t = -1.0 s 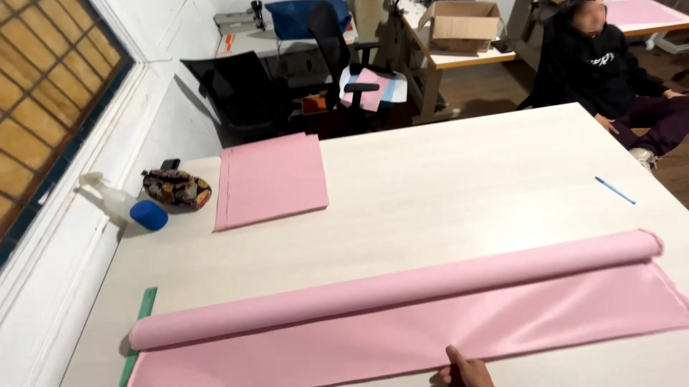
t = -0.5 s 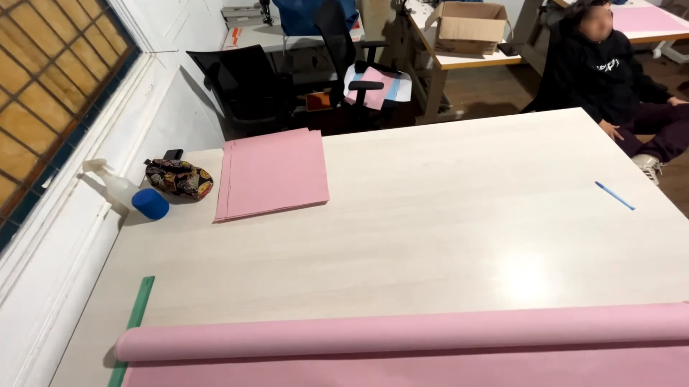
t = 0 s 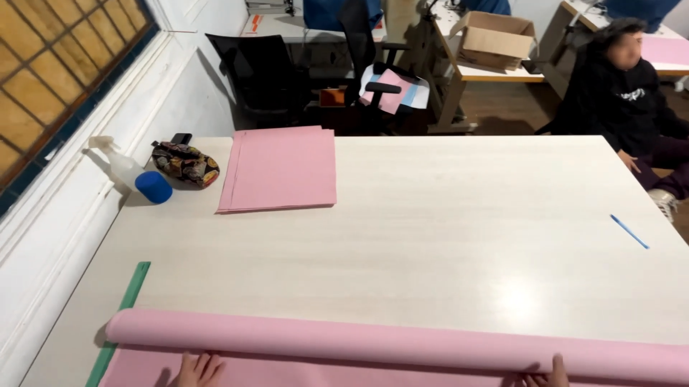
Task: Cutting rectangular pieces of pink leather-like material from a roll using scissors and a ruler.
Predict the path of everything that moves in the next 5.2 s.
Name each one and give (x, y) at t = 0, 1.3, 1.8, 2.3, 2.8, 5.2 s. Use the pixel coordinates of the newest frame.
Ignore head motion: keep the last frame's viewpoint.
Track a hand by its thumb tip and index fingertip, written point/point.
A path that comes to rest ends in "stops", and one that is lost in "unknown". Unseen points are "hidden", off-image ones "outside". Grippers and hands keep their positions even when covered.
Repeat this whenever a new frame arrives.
roll of pink leather-like material: (409, 345) (386, 253) (381, 263) (390, 265) (395, 218) (368, 208)
left hand: (186, 346)/(204, 355) outside/(212, 370) outside (254, 360)/(245, 362) (288, 299)/(270, 263) unknown
right hand: (560, 350)/(541, 360) outside unknown

